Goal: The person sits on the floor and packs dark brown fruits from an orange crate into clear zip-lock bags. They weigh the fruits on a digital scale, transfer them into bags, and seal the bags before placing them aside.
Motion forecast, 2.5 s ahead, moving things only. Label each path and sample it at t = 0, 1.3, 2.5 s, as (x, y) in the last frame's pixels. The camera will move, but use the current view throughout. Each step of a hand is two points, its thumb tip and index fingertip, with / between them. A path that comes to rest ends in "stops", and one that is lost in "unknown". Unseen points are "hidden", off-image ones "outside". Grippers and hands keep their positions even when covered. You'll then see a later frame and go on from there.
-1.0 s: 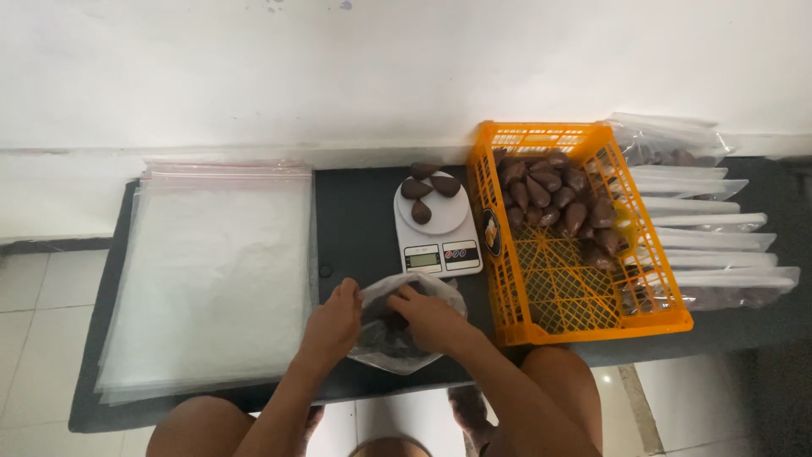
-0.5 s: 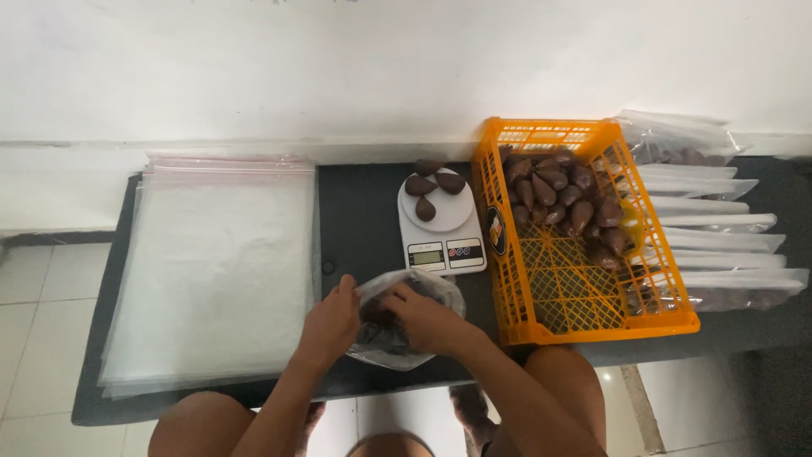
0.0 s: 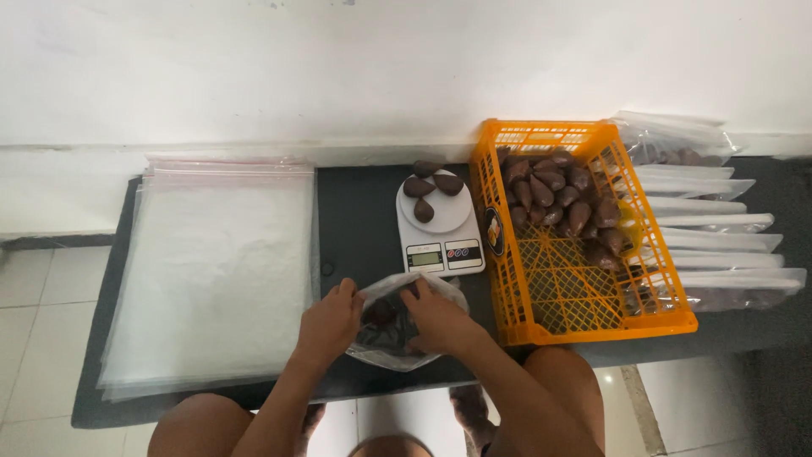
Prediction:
dark brown fruit: (424, 211) (417, 258) hidden
right hand: (411, 348)/(402, 295) (416, 271)/(413, 252) (411, 292)/(401, 287)

